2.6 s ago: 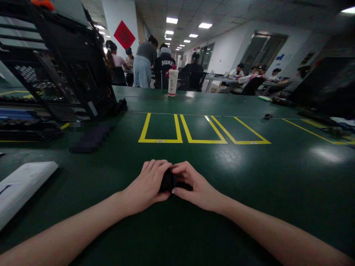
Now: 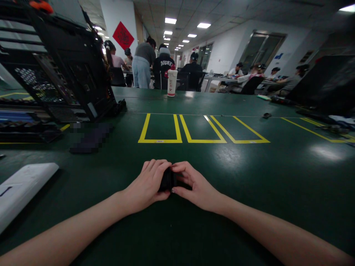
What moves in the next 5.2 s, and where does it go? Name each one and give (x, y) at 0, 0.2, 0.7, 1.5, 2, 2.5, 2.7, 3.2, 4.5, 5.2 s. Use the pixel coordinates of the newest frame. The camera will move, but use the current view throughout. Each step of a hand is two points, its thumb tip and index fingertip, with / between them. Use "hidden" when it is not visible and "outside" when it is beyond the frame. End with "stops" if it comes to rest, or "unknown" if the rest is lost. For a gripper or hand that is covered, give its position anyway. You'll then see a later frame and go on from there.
right hand: (175, 192)/(171, 173) (179, 187)/(177, 171) (169, 188)/(168, 170) (169, 188)/(171, 175) (172, 178)/(170, 172) (171, 181)/(169, 169) (173, 176)/(171, 170) (173, 178)/(171, 170) stops

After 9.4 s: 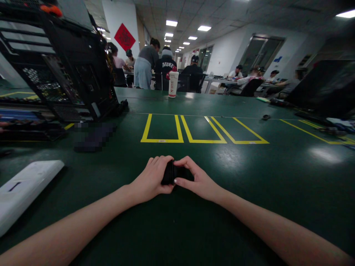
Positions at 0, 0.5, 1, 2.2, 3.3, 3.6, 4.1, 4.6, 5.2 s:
right hand: (176, 181)/(174, 167) (177, 178)/(174, 168) (176, 176)/(173, 166) (176, 175)/(173, 165) (176, 174)/(173, 165) (177, 178)/(174, 167) (176, 179)/(173, 167) (176, 181)/(173, 167) (176, 183)/(174, 168)

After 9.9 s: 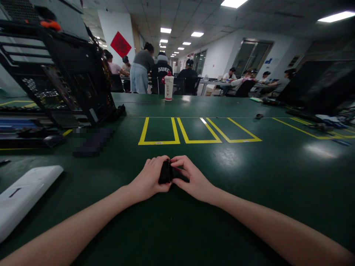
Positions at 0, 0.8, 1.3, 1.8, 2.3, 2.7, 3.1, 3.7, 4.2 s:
right hand: (176, 181)/(171, 168) (169, 177)/(168, 165) (170, 171)/(169, 166) (171, 179)/(169, 168) (171, 181)/(169, 168) (171, 176)/(168, 166) stops

